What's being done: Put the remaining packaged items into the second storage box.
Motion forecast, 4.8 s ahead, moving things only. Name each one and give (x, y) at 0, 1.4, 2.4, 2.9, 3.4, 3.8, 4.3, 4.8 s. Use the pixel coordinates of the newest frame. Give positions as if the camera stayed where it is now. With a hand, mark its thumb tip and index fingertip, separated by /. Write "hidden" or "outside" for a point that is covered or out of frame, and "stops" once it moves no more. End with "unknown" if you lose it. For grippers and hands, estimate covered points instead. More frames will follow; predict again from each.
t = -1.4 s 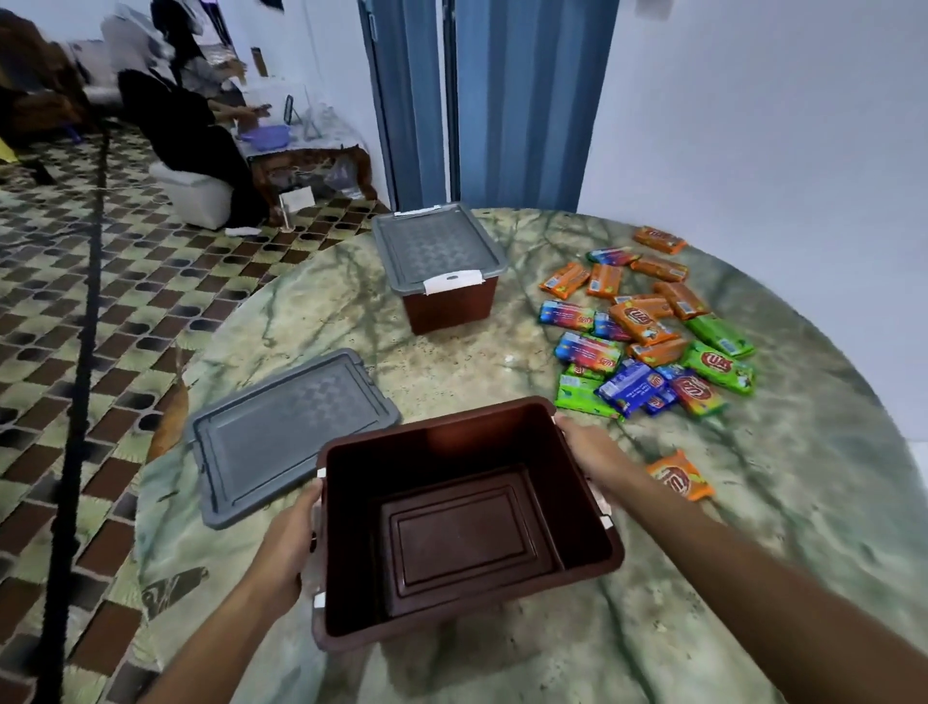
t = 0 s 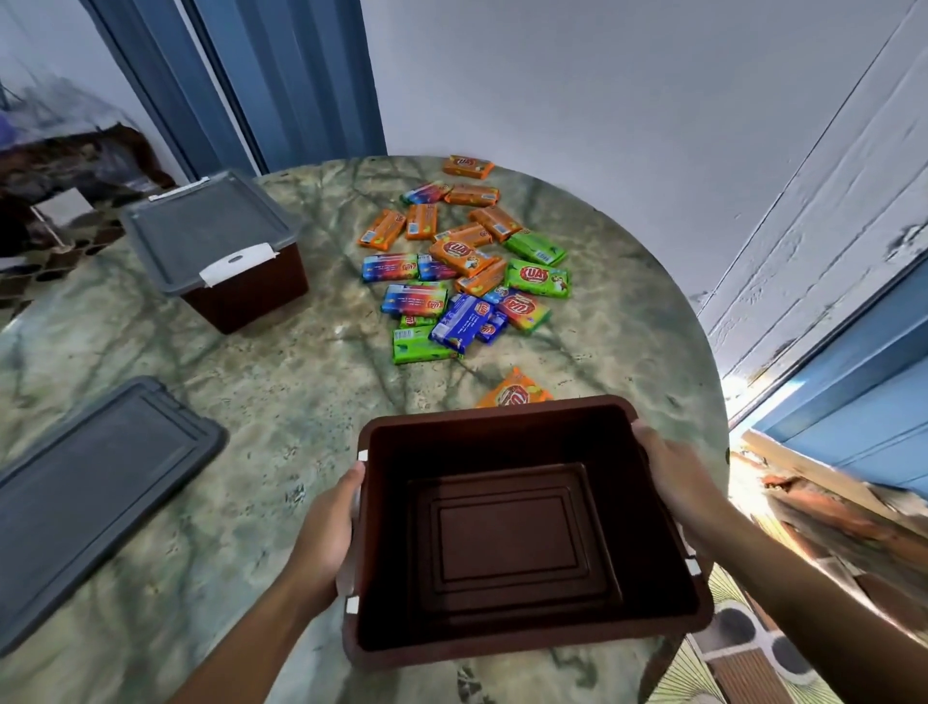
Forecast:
open brown storage box: (519, 530) (504, 421) (514, 433) (513, 446) stops
blue soap packet: (460, 321) (460, 321) (460, 321) (468, 315) (470, 327) (473, 316) (475, 439) (478, 436)
rainbow soap packet: (518, 308) (518, 308) (518, 308) (518, 308) (509, 302) (553, 281) (519, 412) (526, 422)
left hand: (358, 459)/(398, 488) (363, 380)/(380, 428) (373, 392)/(382, 412) (483, 307)/(464, 291) (480, 334)/(462, 299) (482, 336)/(475, 270) (460, 445)/(470, 402) (478, 453)/(480, 412)
right hand: (637, 418)/(609, 455) (593, 320)/(591, 368) (603, 335)/(606, 385) (532, 306)/(533, 303) (506, 316)/(522, 292) (568, 307)/(561, 265) (548, 418)/(530, 389) (546, 414)/(522, 392)

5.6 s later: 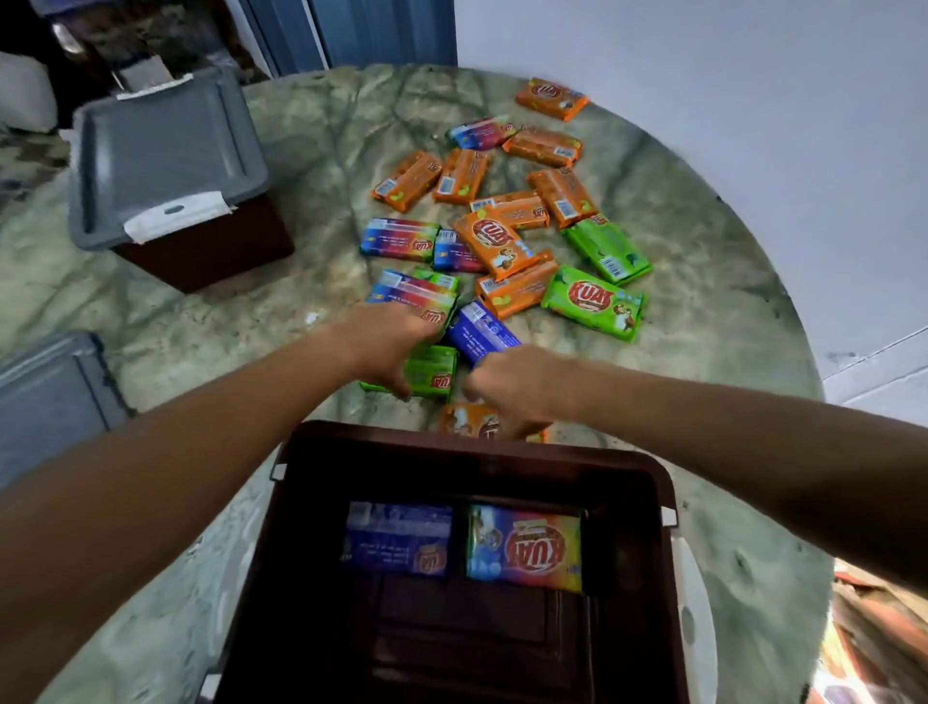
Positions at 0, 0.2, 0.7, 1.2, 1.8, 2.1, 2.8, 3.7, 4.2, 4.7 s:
open brown storage box: (464, 581) (464, 581) (464, 581) (464, 581) (464, 581) (464, 581) (480, 548) (502, 480) stops
green soap packet: (420, 370) (425, 371) (419, 370) (413, 421) (433, 585) (488, 492) stops
orange soap packet: (490, 422) (488, 431) (497, 426) (542, 403) (514, 571) (597, 466) stops
rainbow soap packet: (410, 295) (410, 295) (410, 295) (410, 295) (410, 295) (410, 295) (410, 295) (429, 310) (428, 269) (461, 424)
green soap packet: (594, 302) (594, 302) (594, 302) (594, 302) (594, 302) (594, 302) (594, 302) (586, 304) (592, 248) (545, 416)
left hand: (411, 397)/(430, 338) (408, 407)/(429, 333) (408, 399)/(414, 346) (378, 510)/(392, 409) (404, 633)/(408, 593) (405, 574)/(428, 528) (410, 426)/(420, 392) (417, 328)/(446, 282) (425, 303)/(444, 236) (450, 472)/(460, 410)
right hand: (493, 432)/(481, 398) (491, 423)/(481, 401) (490, 423)/(485, 396) (520, 509)/(532, 405) (504, 675)/(503, 596) (490, 568)/(486, 524) (574, 437)/(579, 398) (586, 321)/(586, 273) (587, 290)/(608, 219) (567, 482)/(557, 399)

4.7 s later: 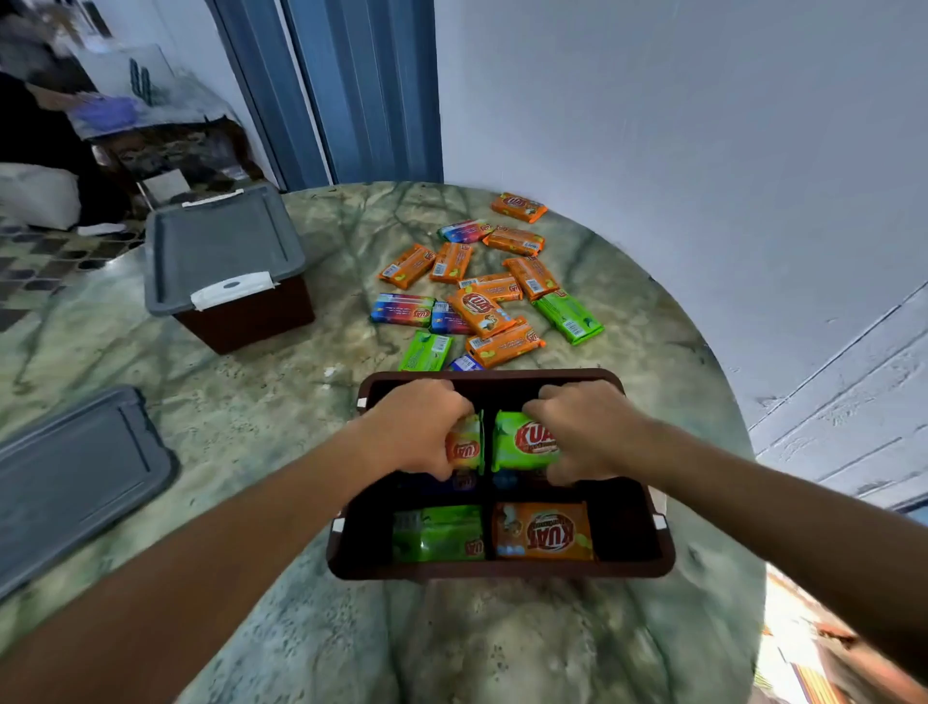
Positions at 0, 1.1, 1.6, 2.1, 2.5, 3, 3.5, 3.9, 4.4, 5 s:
open brown storage box: (497, 479) (497, 479) (497, 476) (539, 457) (552, 442) (553, 460) stops
rainbow soap packet: (460, 443) (462, 465) (482, 461) stops
green soap packet: (526, 440) (513, 452) (567, 434) stops
blue soap packet: (465, 364) (465, 364) (465, 364) (465, 364) (465, 364) (465, 364) (471, 383) (484, 352) (542, 432) (543, 507)
orange soap packet: (505, 344) (505, 344) (505, 344) (505, 344) (505, 344) (505, 344) (501, 352) (510, 334) (589, 378) (591, 491)
left hand: (453, 475)/(460, 428) (450, 487)/(460, 459) (363, 407)/(356, 419) (398, 417)/(402, 442) (432, 422)/(444, 428) (454, 358)/(462, 333) (452, 388)/(490, 347) (472, 364)/(480, 328) (552, 459)/(519, 412) (551, 493)/(524, 457)
right hand: (545, 477)/(534, 417) (533, 486)/(518, 431) (620, 394)/(620, 442) (637, 363)/(665, 414) (647, 336)/(679, 380) (562, 302)/(553, 296) (529, 353)/(478, 299) (536, 334)/(500, 291) (650, 375)/(609, 341) (628, 466)/(621, 441)

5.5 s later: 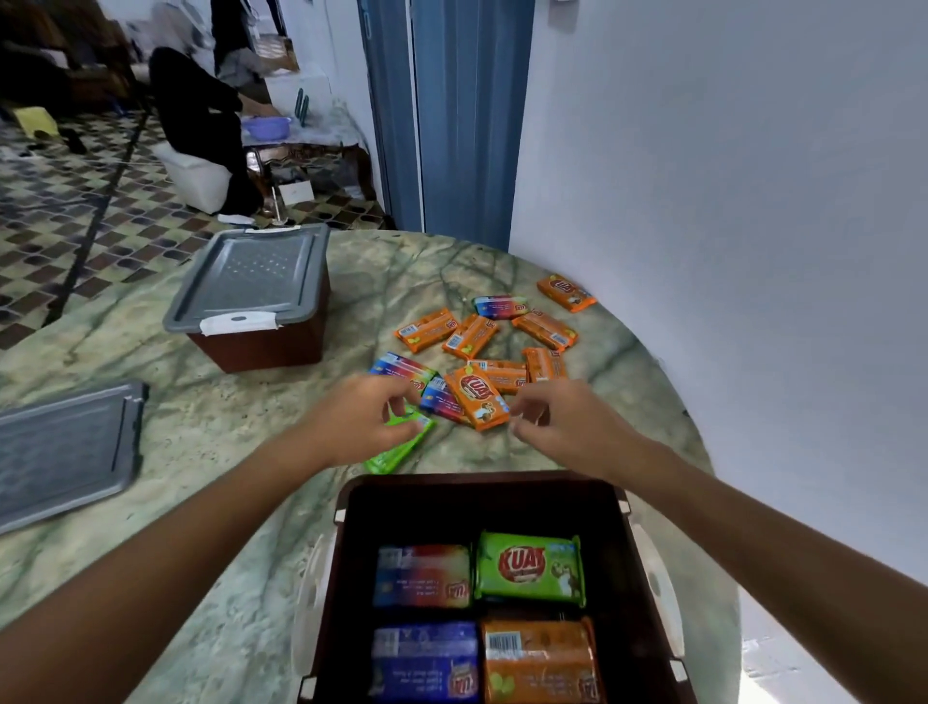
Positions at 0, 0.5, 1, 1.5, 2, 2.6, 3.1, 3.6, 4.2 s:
open brown storage box: (487, 602) (487, 602) (487, 602) (487, 602) (487, 602) (481, 593) (508, 570) (522, 568) (522, 568)
green soap packet: (399, 443) (404, 437) (439, 451) (451, 555) (449, 559) (490, 506) stops
orange soap packet: (477, 395) (469, 388) (519, 426) (511, 553) (512, 555) (566, 533) stops
rainbow soap packet: (444, 401) (444, 401) (444, 401) (444, 401) (444, 401) (444, 401) (444, 401) (468, 402) (470, 417)
left hand: (426, 424)/(418, 408) (416, 449)/(393, 413) (428, 490)/(439, 416) (426, 557)/(438, 525) (448, 578)/(454, 527) (456, 488)/(473, 471) (513, 458)/(531, 448) (474, 398)/(484, 378) (464, 434)/(482, 394)
right hand: (512, 422)/(512, 421) (459, 414)/(479, 382) (537, 463)/(516, 408) (549, 573)/(512, 516) (540, 561)/(512, 516) (546, 486)/(543, 465) (602, 481)/(599, 463) (566, 410)/(570, 389) (552, 440)/(564, 401)

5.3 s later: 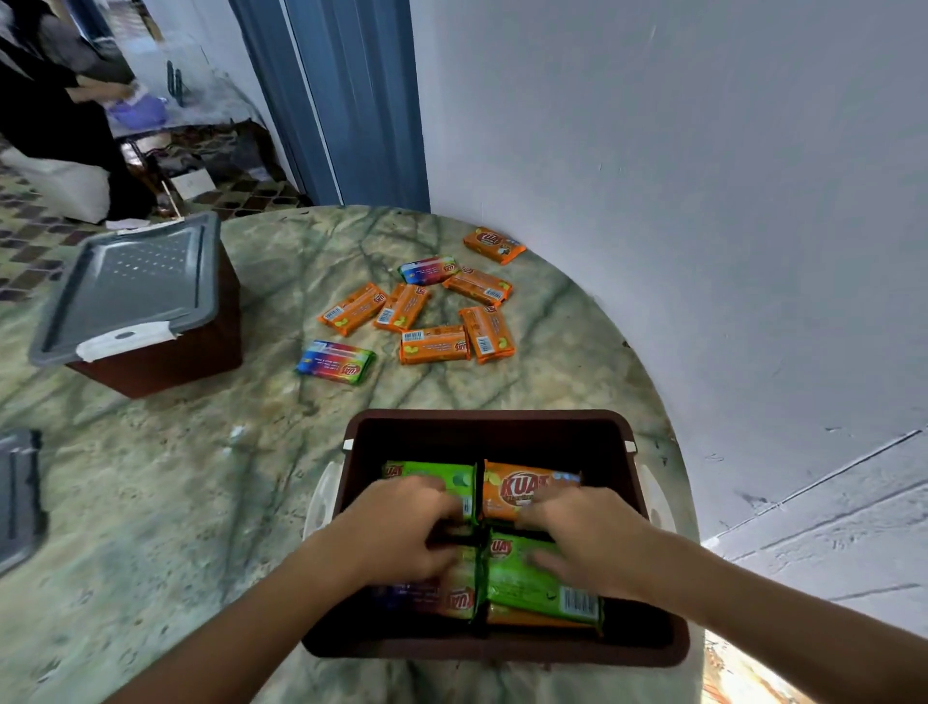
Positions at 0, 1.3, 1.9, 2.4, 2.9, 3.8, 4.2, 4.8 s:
rainbow soap packet: (435, 588) (435, 581) (435, 581) (435, 581) (455, 553) (457, 577) (455, 568) (455, 556)
green soap packet: (539, 578) (530, 577) (530, 577) (530, 577) (515, 569) (518, 567) (514, 568) (504, 550)
left hand: (458, 552)/(457, 514) (445, 515)/(474, 417) (489, 522)/(467, 439) (453, 596)/(484, 479) (420, 649)/(436, 531) (417, 661)/(455, 549) (412, 647)/(448, 506) (429, 628)/(473, 480)
right hand: (522, 548)/(517, 515) (508, 541)/(493, 414) (530, 498)/(535, 487) (512, 583)/(501, 465) (528, 622)/(505, 517) (529, 614)/(502, 513) (543, 610)/(487, 503) (528, 597)/(481, 486)

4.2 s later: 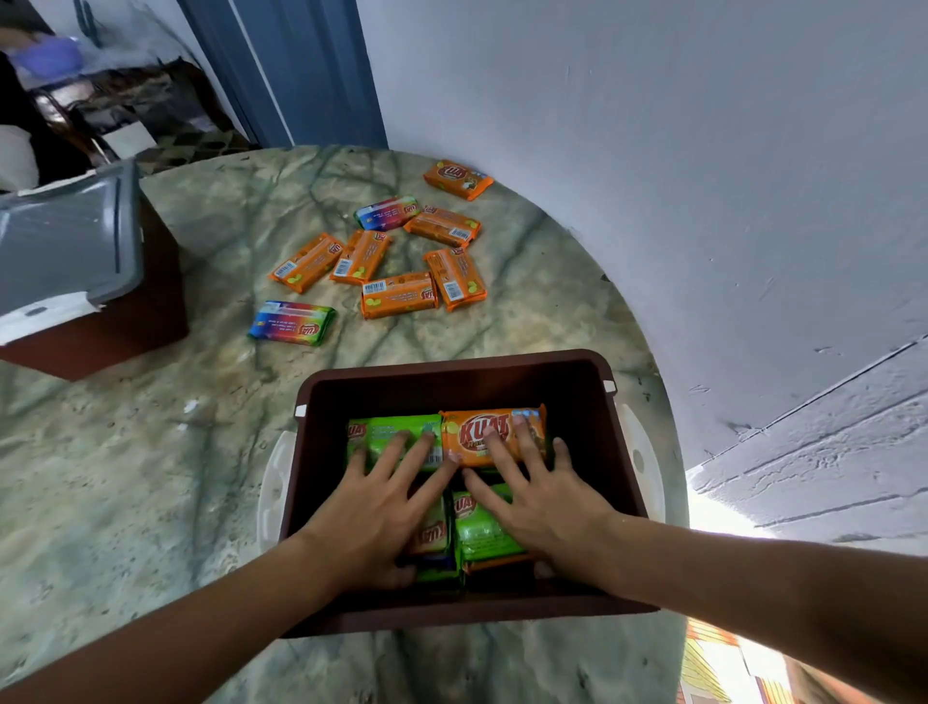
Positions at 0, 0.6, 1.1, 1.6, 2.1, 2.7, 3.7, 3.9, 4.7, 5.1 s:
rainbow soap packet: (429, 530) (420, 507) (413, 510) (418, 526) (359, 515) stops
green soap packet: (487, 528) (471, 509) (466, 510) (469, 516) (457, 517) stops
left hand: (391, 610)/(422, 465) (409, 589)/(446, 437) (422, 570)/(454, 434) (413, 580)/(436, 432) (454, 558)/(422, 451) (435, 548)/(463, 416) (520, 550)/(534, 426) (538, 530)/(549, 422) (396, 542)/(408, 414) (433, 529)/(414, 418)
right hand: (527, 559)/(461, 459) (510, 548)/(454, 442) (507, 551)/(454, 443) (513, 548)/(458, 441) (497, 475)/(534, 393) (495, 439)/(500, 438) (530, 446)/(523, 432) (550, 431)/(535, 425) (486, 592)/(476, 443) (483, 563)/(475, 437)

